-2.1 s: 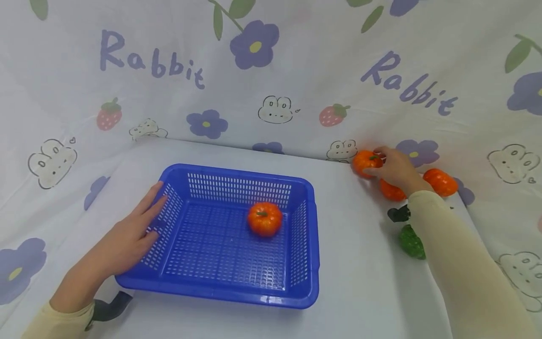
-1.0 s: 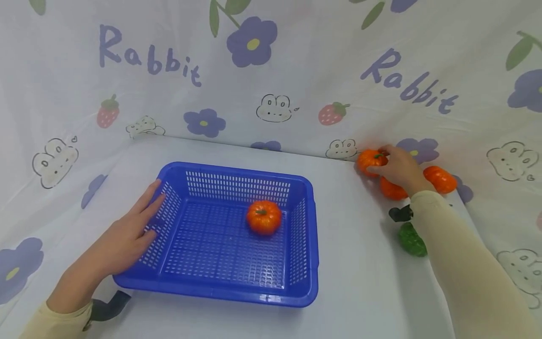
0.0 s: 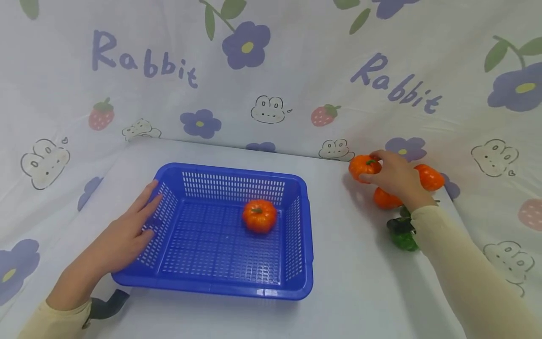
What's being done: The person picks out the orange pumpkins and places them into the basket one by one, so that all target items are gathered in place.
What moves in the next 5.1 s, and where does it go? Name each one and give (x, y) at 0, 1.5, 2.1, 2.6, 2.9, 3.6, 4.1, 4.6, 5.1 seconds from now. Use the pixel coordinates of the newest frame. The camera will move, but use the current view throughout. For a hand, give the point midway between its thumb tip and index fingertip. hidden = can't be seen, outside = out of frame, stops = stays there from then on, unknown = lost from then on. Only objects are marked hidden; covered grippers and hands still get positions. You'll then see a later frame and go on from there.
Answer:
small orange pumpkin: (364, 169) (355, 175) (350, 174) (347, 173) (344, 172) (337, 171) (331, 172) (322, 170) (312, 169)
right hand: (360, 167) (353, 174) (350, 173) (347, 172) (344, 171) (336, 170) (332, 171) (324, 169) (314, 168)

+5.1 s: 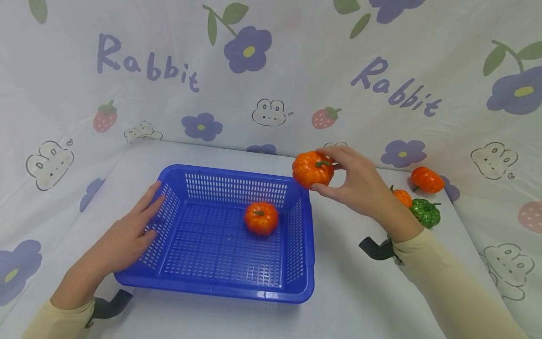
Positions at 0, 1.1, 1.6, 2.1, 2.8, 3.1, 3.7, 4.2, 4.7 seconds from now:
small orange pumpkin: (313, 170) (290, 170) (279, 170) (268, 172) (253, 174) (245, 175) (231, 179) (223, 181) (215, 185)
right hand: (315, 170) (295, 169) (284, 171) (273, 171) (259, 174) (253, 174) (239, 177) (232, 179) (223, 183)

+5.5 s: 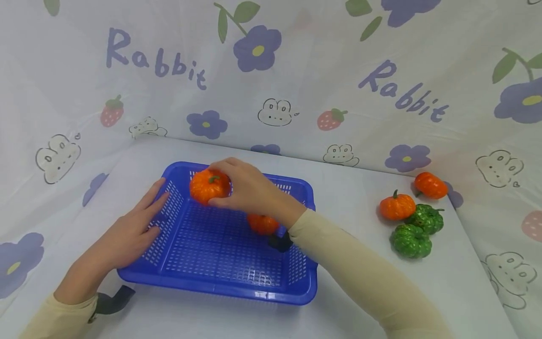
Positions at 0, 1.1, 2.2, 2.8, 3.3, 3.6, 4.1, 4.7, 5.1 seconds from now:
small orange pumpkin: (210, 187) (205, 193) (204, 205) (206, 208) (206, 210) stops
right hand: (219, 185) (215, 190) (213, 201) (215, 204) (215, 206) (216, 206) (215, 204) (215, 195) (217, 193)

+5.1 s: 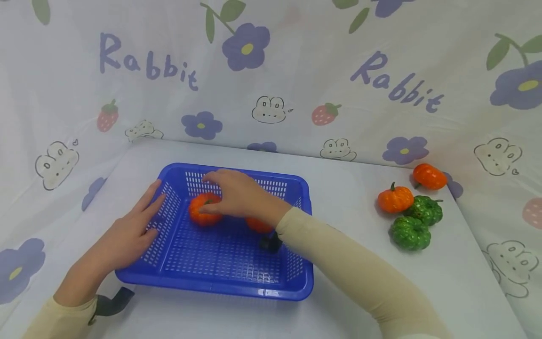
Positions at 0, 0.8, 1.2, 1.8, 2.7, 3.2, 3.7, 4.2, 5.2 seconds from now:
right hand: (213, 192) (223, 179) (233, 177) (244, 175) (257, 172) (263, 171) (273, 170) (285, 169) (308, 172)

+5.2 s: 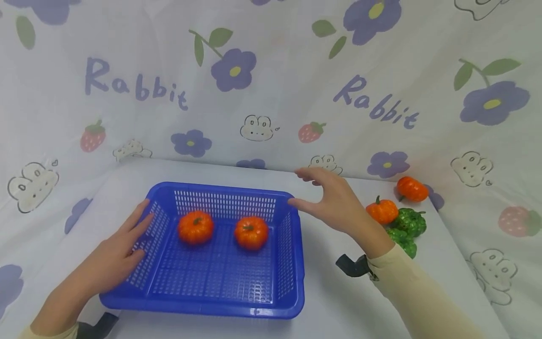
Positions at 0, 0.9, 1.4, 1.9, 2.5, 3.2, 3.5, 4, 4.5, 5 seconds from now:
right hand: (296, 185) (314, 188) (320, 186) (325, 185) (336, 187) (351, 188) (358, 187) (368, 186) (376, 187) (381, 187)

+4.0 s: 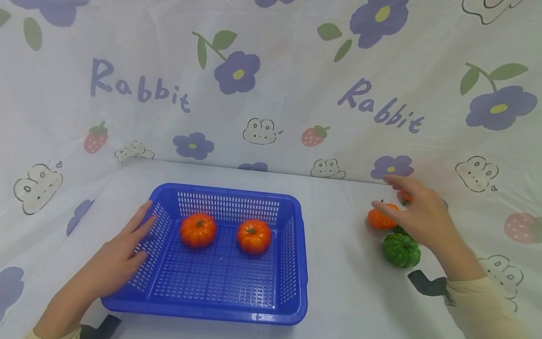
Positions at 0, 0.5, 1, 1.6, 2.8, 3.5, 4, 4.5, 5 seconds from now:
right hand: (373, 190) (381, 192) (385, 191) (388, 193) (387, 203) (381, 204) (378, 208) stops

